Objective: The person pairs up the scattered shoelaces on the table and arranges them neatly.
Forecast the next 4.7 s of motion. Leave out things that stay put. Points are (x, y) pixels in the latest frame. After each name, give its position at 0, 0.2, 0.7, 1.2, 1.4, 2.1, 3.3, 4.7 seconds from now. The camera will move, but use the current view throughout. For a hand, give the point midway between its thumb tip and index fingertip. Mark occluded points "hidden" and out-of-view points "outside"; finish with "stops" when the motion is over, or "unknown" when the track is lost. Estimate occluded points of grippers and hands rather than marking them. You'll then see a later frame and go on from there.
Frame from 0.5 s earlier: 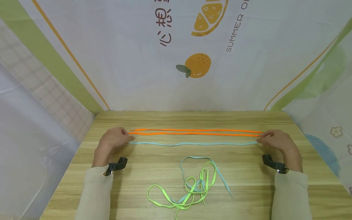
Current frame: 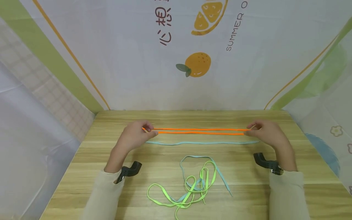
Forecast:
light blue shoelace: (185, 182) (185, 182) (185, 182) (185, 182) (184, 180) (187, 174) (191, 157) (193, 141)
left hand: (152, 133) (163, 140) (178, 157) (179, 164) (177, 162) (183, 159) (185, 159) (158, 142)
right hand: (243, 131) (232, 133) (209, 146) (201, 153) (199, 153) (192, 156) (210, 152) (229, 144)

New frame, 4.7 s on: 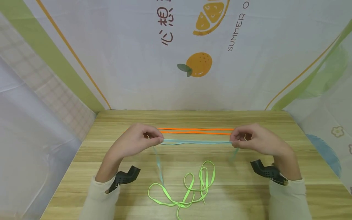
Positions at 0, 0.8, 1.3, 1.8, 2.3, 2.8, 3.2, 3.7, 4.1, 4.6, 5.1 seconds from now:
left hand: (159, 141) (147, 139) (142, 139) (138, 140) (135, 139) (132, 139) (129, 139) (128, 139) (129, 140) (129, 143) (129, 146)
right hand: (230, 144) (245, 141) (253, 142) (258, 142) (261, 141) (263, 141) (265, 141) (266, 141) (263, 143) (260, 145) (256, 147)

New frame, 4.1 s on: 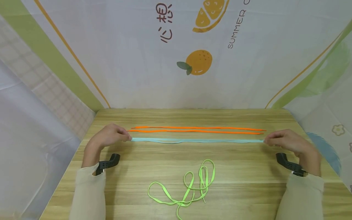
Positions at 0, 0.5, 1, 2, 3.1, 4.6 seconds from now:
left hand: (128, 140) (129, 143) (129, 145) (128, 145) (122, 143) (170, 154)
right hand: (264, 141) (260, 144) (256, 146) (255, 145) (261, 142) (208, 152)

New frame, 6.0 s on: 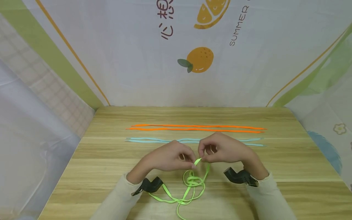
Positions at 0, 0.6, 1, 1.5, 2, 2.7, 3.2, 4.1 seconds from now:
neon green shoelace: (198, 161) (195, 157) (193, 153) (191, 147) (188, 142) (186, 129) (194, 128) (201, 137)
left hand: (192, 168) (178, 157) (164, 147) (146, 139) (129, 130) (117, 123) (124, 127) (126, 134)
right hand: (200, 160) (203, 165) (208, 165) (215, 161) (221, 158) (243, 144) (261, 137) (273, 144)

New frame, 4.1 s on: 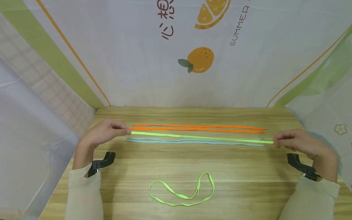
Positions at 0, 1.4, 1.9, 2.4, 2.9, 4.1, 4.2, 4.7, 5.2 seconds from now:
neon green shoelace: (201, 137) (199, 156) stops
left hand: (126, 134) (123, 155) (123, 154) (124, 143) (143, 132) (188, 194) (189, 195) (186, 191) (180, 180)

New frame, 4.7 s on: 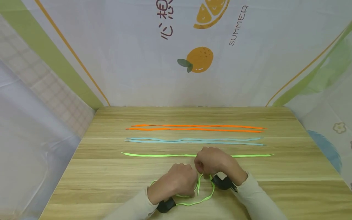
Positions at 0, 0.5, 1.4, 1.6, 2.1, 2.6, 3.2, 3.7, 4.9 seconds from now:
neon green shoelace: (178, 204) (177, 204) (181, 183) (192, 167) (197, 137) (198, 123) (200, 116) (200, 125) (203, 136)
left hand: (186, 190) (180, 179) (166, 141) (157, 131) (135, 119) (121, 113) (120, 114) (119, 123) (109, 134)
right hand: (205, 174) (205, 169) (218, 140) (228, 129) (259, 119) (272, 115) (275, 113) (272, 123) (288, 135)

